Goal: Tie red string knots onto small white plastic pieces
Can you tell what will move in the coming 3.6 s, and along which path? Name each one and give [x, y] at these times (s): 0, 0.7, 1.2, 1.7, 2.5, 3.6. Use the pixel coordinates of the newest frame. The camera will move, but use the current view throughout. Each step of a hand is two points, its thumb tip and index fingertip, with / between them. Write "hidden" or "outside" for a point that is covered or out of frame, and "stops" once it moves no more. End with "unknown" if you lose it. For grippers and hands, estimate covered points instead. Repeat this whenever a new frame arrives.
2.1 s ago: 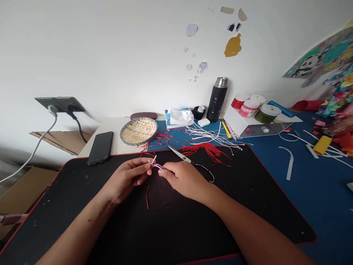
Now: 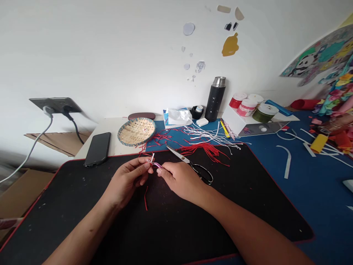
small white plastic piece with red string: [152, 159] [155, 164] [156, 166] [155, 162] [155, 159] [157, 161]
purple tweezers: [158, 166] [159, 170] [159, 172] [159, 168] [164, 177] [166, 161]
left hand: [153, 163]/[154, 162] [154, 168]/[156, 169] [155, 170]/[158, 168] [155, 166]/[157, 163] [155, 163]/[155, 159] [156, 165]/[153, 161]
right hand: [159, 169]/[162, 179] [160, 172]/[166, 173] [164, 173]/[166, 175] [161, 171]/[166, 175] [155, 170]/[155, 180] [157, 162]/[161, 167]

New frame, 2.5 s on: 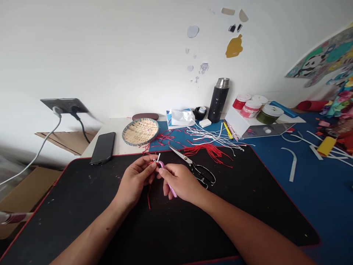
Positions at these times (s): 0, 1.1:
purple tweezers: [167, 177] [169, 160]
right hand: [158, 169]/[158, 179] [161, 162]/[164, 166]

